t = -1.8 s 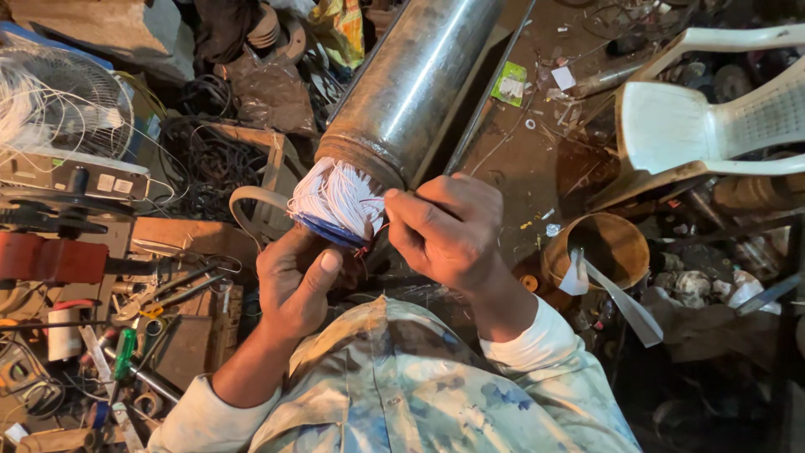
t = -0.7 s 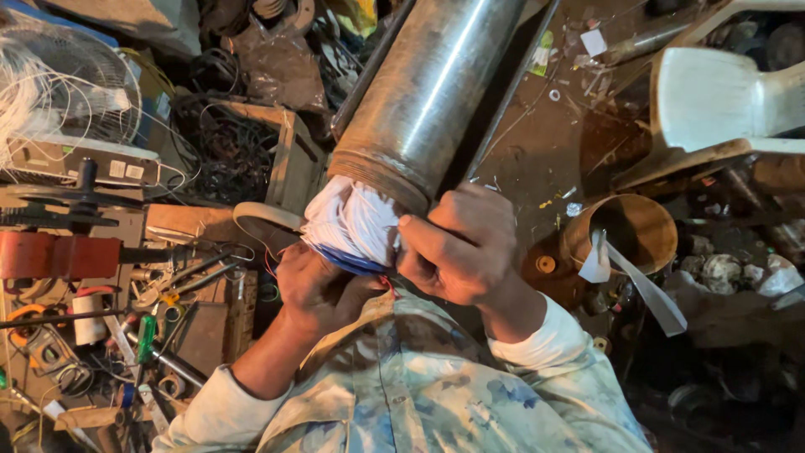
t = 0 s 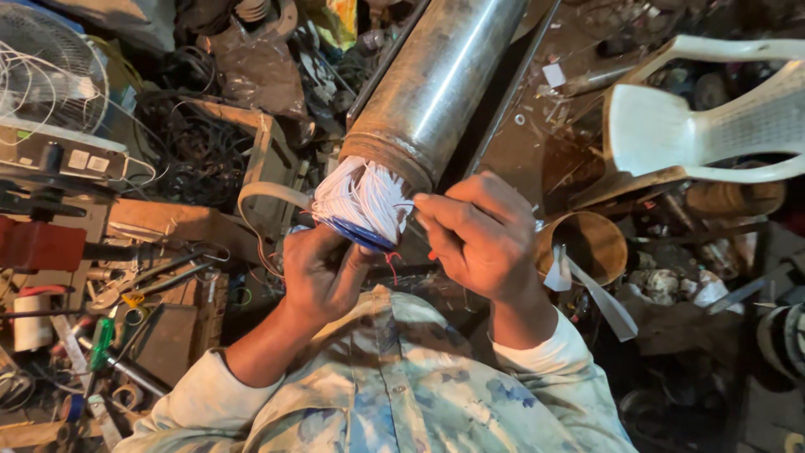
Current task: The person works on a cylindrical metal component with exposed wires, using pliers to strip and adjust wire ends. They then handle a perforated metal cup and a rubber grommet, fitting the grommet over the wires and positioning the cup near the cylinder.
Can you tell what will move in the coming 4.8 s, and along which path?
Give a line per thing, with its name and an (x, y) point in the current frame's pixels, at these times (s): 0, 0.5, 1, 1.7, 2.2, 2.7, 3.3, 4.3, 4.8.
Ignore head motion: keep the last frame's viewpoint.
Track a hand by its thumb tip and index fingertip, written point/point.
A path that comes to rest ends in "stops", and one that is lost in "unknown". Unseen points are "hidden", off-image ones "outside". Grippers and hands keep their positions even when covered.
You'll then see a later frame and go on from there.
thin red binding thread: (390, 260) (410, 204) (401, 213) (395, 217) (394, 216) (392, 217) (248, 284) (284, 286) (283, 275)
left hand: (370, 242)/(367, 243) (369, 250)/(337, 198) (381, 218)/(369, 151) (393, 220)/(358, 160) (390, 217)/(355, 161) (394, 225)/(354, 160) (355, 261)/(354, 234) (378, 227)/(402, 223) (355, 246)/(347, 211)
right hand: (421, 209)/(425, 196) (440, 207)/(447, 203) (413, 227)/(419, 222) (406, 229)/(411, 221) (401, 208)/(410, 202) (413, 216)/(412, 205) (432, 203)/(411, 187) (424, 196)/(412, 183) (437, 186)/(424, 175)

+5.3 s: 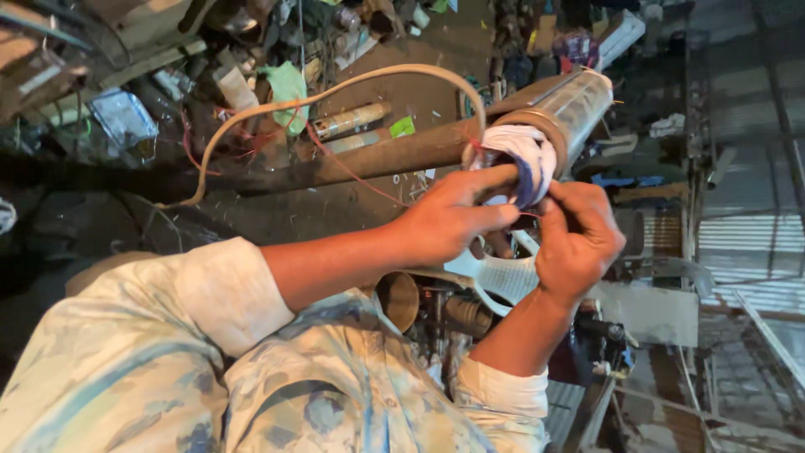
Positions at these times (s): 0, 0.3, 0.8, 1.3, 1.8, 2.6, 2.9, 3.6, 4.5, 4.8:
thin red binding thread: (371, 186) (394, 192) (365, 195) (370, 200) (350, 196) (458, 223) (454, 256) (443, 241) (490, 215) (520, 239)
left hand: (510, 216)/(534, 189) (507, 215)/(527, 189) (498, 214)/(514, 192) (504, 222)/(519, 217) (491, 201)/(491, 215) (444, 238)/(435, 254) (437, 249)/(422, 266) (427, 235)/(409, 249) (493, 211)/(504, 193) (476, 187)/(533, 193)
right hand: (545, 200)/(552, 189) (548, 206)/(557, 204) (546, 231)/(560, 220) (548, 232)/(558, 212) (529, 218)/(538, 208) (674, 449)/outside unknown

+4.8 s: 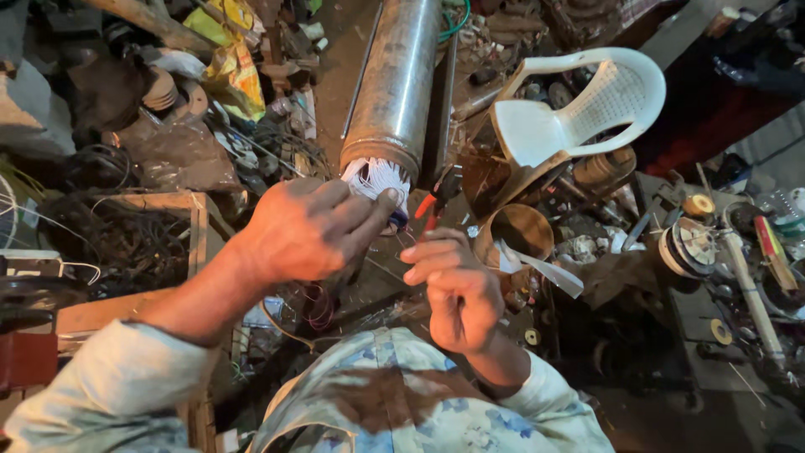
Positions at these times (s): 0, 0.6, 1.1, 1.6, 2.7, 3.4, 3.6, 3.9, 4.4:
thin red binding thread: (407, 237) (400, 209) (418, 209) (403, 183) (401, 187) (406, 230) (398, 248) (413, 219) (403, 237)
left hand: (359, 231)/(390, 194) (371, 251)/(383, 228) (368, 190)/(355, 210) (380, 196)/(367, 205) (375, 210)/(363, 211) (355, 254)/(354, 248) (368, 241)/(363, 228) (387, 214)/(388, 216) (380, 252)/(387, 272)
right hand: (438, 277)/(441, 274) (480, 202)/(474, 198) (457, 207)/(454, 204) (427, 202)/(435, 179) (416, 199)/(422, 180) (413, 181)/(413, 168) (416, 183)/(413, 176) (413, 178)/(410, 174) (438, 215)/(436, 200)

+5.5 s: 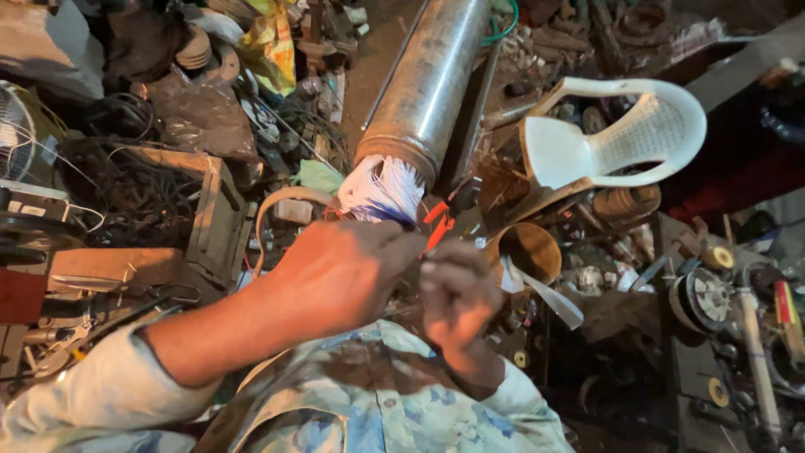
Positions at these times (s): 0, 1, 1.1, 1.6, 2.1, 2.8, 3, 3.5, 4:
thin red binding thread: (419, 239) (426, 210) (430, 210) (425, 242) (410, 222) (418, 223) (422, 241) (403, 234) (351, 250)
left hand: (393, 264)/(414, 236) (393, 241)/(402, 214) (391, 248)/(414, 209) (400, 244)/(406, 224) (409, 222)/(399, 213) (399, 246)/(399, 225) (407, 258)/(402, 236) (376, 270)/(377, 248) (287, 283)/(279, 277)
right hand: (423, 268)/(423, 264) (428, 232)/(442, 219) (436, 238)/(449, 226) (431, 263)/(440, 258) (418, 230)/(425, 226) (431, 233)/(443, 220) (423, 246)/(426, 229) (433, 233)/(432, 229) (468, 202)/(461, 204)

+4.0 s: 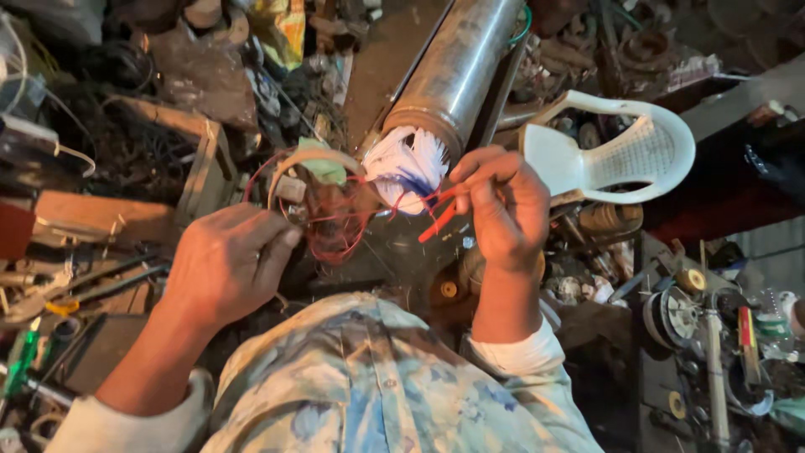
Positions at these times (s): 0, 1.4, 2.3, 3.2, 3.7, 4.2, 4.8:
thin red binding thread: (365, 211) (423, 196) (413, 203) (411, 200) (421, 209) (341, 278) (399, 260)
left hand: (296, 239)/(288, 232) (390, 191)/(406, 144) (376, 252)/(377, 227) (376, 253)/(360, 257) (410, 289)/(404, 257) (419, 186)/(405, 179) (399, 235)/(409, 219)
right hand: (484, 177)/(476, 179) (424, 194)/(436, 170) (451, 189)/(437, 170) (487, 184)/(480, 176) (412, 260)/(402, 250) (400, 243)/(392, 228) (432, 238)/(434, 236)

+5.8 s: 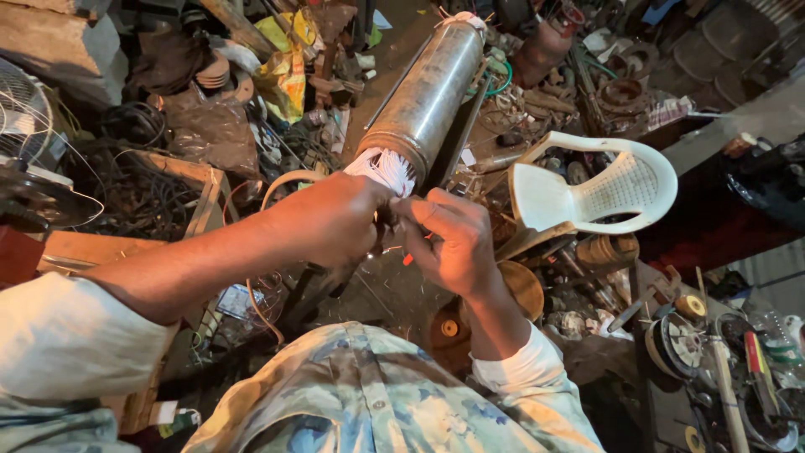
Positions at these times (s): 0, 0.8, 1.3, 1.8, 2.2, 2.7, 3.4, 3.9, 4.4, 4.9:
red-handled pliers: (428, 235) (428, 235) (428, 235) (428, 235) (428, 235) (428, 235) (455, 228) (565, 213) (462, 287) (418, 276)
thin red binding thread: (392, 219) (399, 216) (389, 210) (406, 226) (443, 218) (397, 263) (412, 286) (402, 222) (390, 200) (391, 204)
left hand: (372, 230)/(394, 227) (390, 221)/(388, 210) (392, 249)/(392, 217) (360, 231)/(345, 222) (389, 242)/(397, 237) (371, 257)/(368, 246) (422, 243)/(410, 210) (392, 235)/(395, 203) (394, 215)/(366, 202) (381, 214)/(360, 201)
right hand: (407, 219)/(404, 205) (405, 220)/(415, 212) (405, 193)/(420, 208) (426, 217)/(438, 217) (501, 224)/(483, 238) (467, 182)/(457, 205) (433, 249)/(436, 248) (549, 247)/(528, 229) (458, 319)/(439, 307) (446, 326)/(404, 296)

